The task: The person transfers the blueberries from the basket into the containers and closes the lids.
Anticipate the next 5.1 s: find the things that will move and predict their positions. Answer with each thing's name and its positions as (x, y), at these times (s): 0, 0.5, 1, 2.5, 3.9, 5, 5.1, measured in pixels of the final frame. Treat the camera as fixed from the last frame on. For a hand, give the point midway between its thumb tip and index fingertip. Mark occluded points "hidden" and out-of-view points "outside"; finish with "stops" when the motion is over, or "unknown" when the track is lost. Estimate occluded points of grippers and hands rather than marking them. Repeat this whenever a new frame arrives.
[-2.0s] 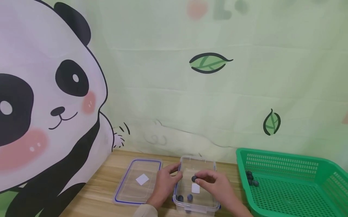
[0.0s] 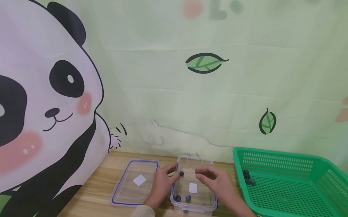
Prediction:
dusty blue blueberry: (252, 181) (252, 181) (252, 181) (252, 181) (250, 171) (246, 142) (243, 144)
right hand: (192, 168) (207, 153) (236, 136) (246, 162) (241, 165) (239, 139) (238, 140)

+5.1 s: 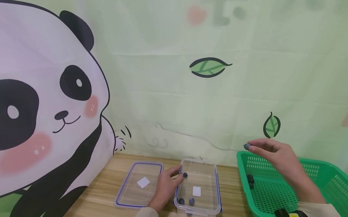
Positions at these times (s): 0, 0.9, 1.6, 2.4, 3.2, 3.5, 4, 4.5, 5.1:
dusty blue blueberry: (247, 146) (219, 163) (197, 184) (214, 202) stops
right hand: (241, 143) (213, 158) (192, 176) (192, 179) (194, 175) (198, 168) (218, 157) (233, 145) (243, 149)

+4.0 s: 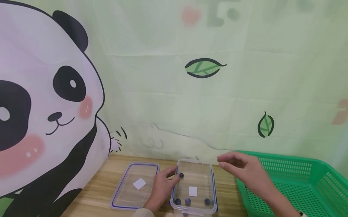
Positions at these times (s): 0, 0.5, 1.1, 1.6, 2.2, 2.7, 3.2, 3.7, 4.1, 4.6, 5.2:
dark blueberry: hidden hidden hidden hidden (247, 179) (246, 178) (247, 176) (247, 153) (245, 144) (227, 151) (207, 167)
right hand: (213, 156) (229, 145) (238, 148) (240, 160) (240, 169) (240, 175) (240, 170) (240, 150) (237, 142) (222, 148) (203, 162)

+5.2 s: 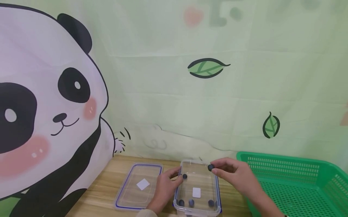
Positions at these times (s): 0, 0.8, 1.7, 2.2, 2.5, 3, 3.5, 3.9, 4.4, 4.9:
dark blueberry: (211, 168) (193, 189) (194, 189) (206, 201) stops
right hand: (206, 163) (190, 182) (191, 183) (191, 183) (191, 177) (216, 156) (241, 140) (243, 144) (244, 156) (243, 166)

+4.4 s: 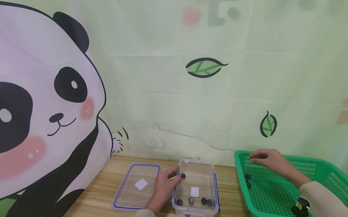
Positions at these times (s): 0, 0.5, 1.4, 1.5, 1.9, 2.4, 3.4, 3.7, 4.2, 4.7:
dark blueberry: (248, 176) (248, 176) (248, 176) (247, 176) (249, 170) (248, 146) (227, 152) (216, 161) (201, 174) (193, 187)
right hand: (242, 155) (241, 165) (242, 172) (242, 172) (241, 164) (240, 144) (222, 149) (211, 157) (197, 168) (190, 181)

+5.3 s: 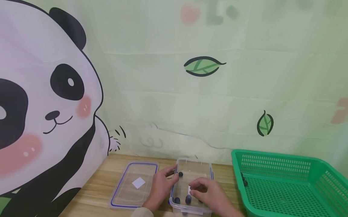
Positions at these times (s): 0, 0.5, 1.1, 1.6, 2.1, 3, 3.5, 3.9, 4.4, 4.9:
right hand: (186, 183) (187, 183) (193, 163) (210, 145) (227, 135) (237, 153) (237, 165) (238, 171) (237, 176) (236, 172)

